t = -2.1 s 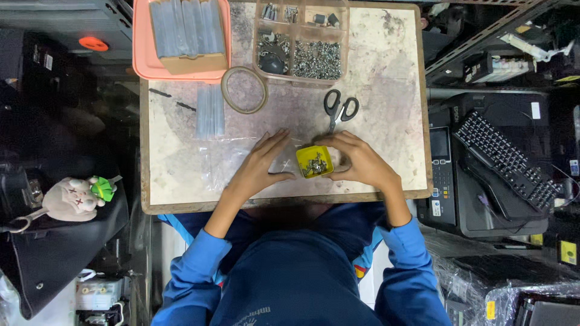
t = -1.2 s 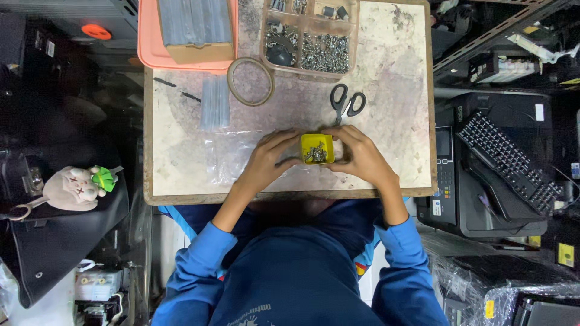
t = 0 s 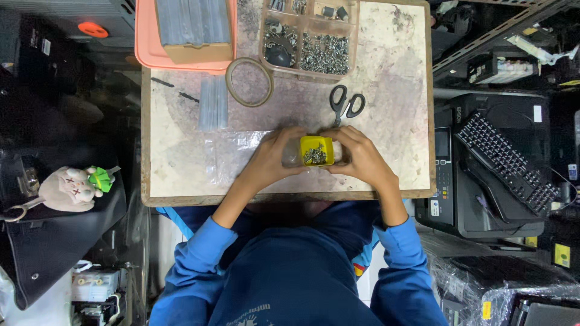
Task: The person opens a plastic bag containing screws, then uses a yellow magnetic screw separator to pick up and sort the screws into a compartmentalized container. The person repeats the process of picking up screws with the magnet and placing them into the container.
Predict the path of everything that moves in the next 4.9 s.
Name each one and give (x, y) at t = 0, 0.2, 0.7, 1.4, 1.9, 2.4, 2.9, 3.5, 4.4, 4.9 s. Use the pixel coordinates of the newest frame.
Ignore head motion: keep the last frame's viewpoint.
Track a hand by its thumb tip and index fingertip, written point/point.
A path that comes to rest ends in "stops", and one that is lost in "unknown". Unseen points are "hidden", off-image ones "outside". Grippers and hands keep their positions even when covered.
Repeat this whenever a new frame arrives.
small yellow square container: (316, 150) (317, 150) (317, 150) (317, 150) (316, 153) (316, 156) (308, 158) (308, 155) (312, 156) (307, 160)
left hand: (308, 171)/(305, 131) (308, 170)/(305, 129) (310, 170)/(315, 127) (296, 171)/(302, 128) (307, 173)/(304, 138) (308, 177)/(303, 138) (310, 177)/(304, 138) (304, 162)/(297, 164) (294, 180)/(291, 134) (308, 179)/(305, 141)
right hand: (322, 167)/(319, 135) (323, 166)/(320, 136) (323, 168)/(319, 136) (322, 166)/(319, 134) (327, 169)/(322, 139) (329, 173)/(323, 146) (323, 179)/(314, 144) (311, 175)/(301, 138) (311, 178)/(308, 134) (309, 175)/(306, 141)

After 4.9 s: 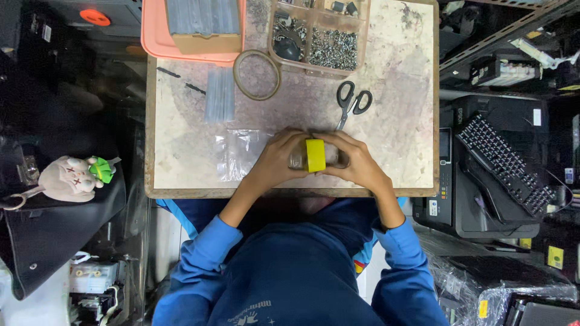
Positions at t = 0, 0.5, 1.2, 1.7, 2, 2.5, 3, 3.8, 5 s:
small yellow square container: (314, 155) (300, 149) (292, 151) (352, 130) (363, 120) (345, 85) (312, 97) stops
clear plastic bag: (257, 155) (252, 150) (263, 151) (314, 147) (301, 148) (235, 131) (257, 124) (280, 114) (281, 105)
left hand: (313, 175)/(312, 136) (310, 167)/(294, 127) (306, 179)/(281, 111) (302, 155)/(308, 138) (277, 137)/(288, 129) (219, 151)/(220, 149) (239, 102)/(243, 98) (256, 104)/(253, 98) (270, 97)/(259, 75)
right hand: (316, 171)/(314, 136) (308, 166)/(298, 130) (300, 179)/(294, 117) (388, 159)/(355, 101) (383, 109)/(350, 93) (342, 104)/(373, 66) (301, 105)/(307, 81) (307, 83)/(313, 92) (299, 85)/(308, 75)

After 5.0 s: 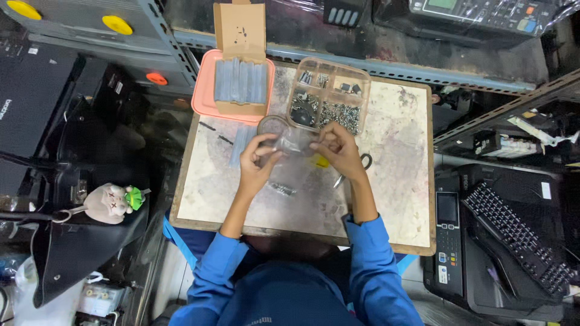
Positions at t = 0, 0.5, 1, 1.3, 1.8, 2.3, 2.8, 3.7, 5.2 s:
small yellow square container: (322, 159) (322, 159) (322, 159) (322, 159) (322, 159) (322, 159) (304, 119) (324, 93) (329, 100)
clear plastic bag: (292, 159) (289, 169) (271, 192) (264, 195) (272, 180) (235, 166) stops
left hand: (284, 152)/(277, 135) (275, 165)/(274, 155) (268, 188)/(268, 183) (270, 190)/(265, 187) (254, 189)/(259, 191) (326, 177)/(298, 142) (313, 135)/(292, 103) (324, 109)/(318, 78) (332, 119)/(325, 86)
right hand: (307, 145)/(315, 139) (291, 180)/(296, 149) (269, 197)/(266, 179) (264, 186)/(262, 187) (297, 118)/(295, 112) (325, 130)/(330, 114) (325, 127)/(323, 114) (346, 101)/(348, 92) (346, 95)/(346, 88)

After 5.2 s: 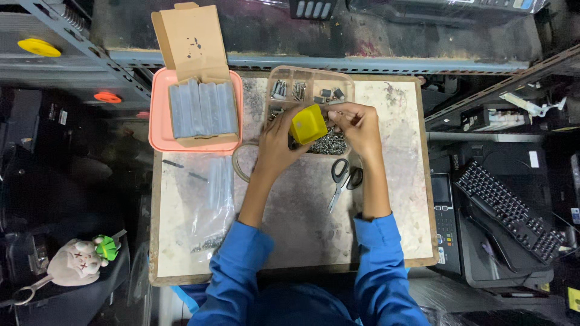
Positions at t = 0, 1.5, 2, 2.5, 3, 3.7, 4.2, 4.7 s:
right hand: (327, 113)/(326, 105) (318, 118)/(319, 124) (324, 113)/(327, 120) (322, 107)/(326, 118) (314, 118)/(323, 121) (332, 126)/(321, 115) (342, 108)/(335, 102) (340, 112)/(332, 106)

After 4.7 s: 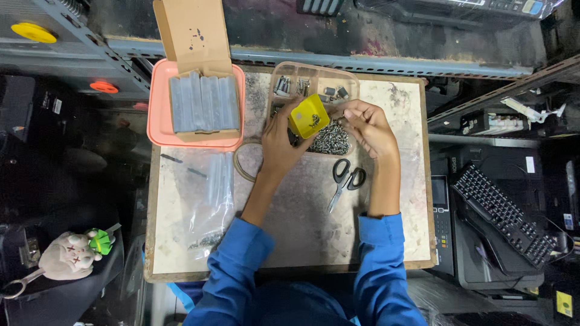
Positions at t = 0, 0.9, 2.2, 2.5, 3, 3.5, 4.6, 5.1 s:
small yellow square container: (309, 116) (317, 126) (318, 125) (318, 126) (316, 128) (309, 116) (317, 125) (316, 126)
left hand: (316, 132)/(298, 103) (324, 141)/(312, 106) (326, 142)/(311, 106) (325, 142)/(311, 106) (326, 142)/(310, 107) (317, 132)/(297, 101) (326, 140)/(312, 106) (325, 140)/(311, 106)
right hand: (345, 112)/(337, 106) (328, 118)/(316, 114) (347, 103)/(334, 102) (340, 113)/(333, 99) (331, 119)/(318, 109) (319, 151)/(315, 135) (328, 117)/(333, 107) (322, 118)/(327, 109)

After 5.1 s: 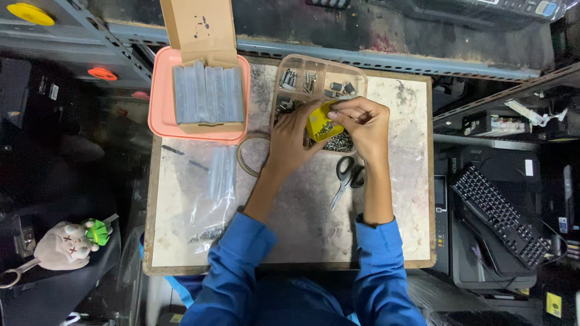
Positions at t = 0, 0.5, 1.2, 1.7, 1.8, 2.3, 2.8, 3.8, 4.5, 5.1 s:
right hand: (329, 113)/(335, 105) (330, 113)/(338, 105) (334, 114)/(342, 106) (333, 112)/(339, 103) (334, 111)/(341, 103) (333, 112)/(339, 103) (331, 115)/(337, 105) (332, 113)/(333, 101) (330, 115)/(342, 100) (334, 144)/(326, 133)

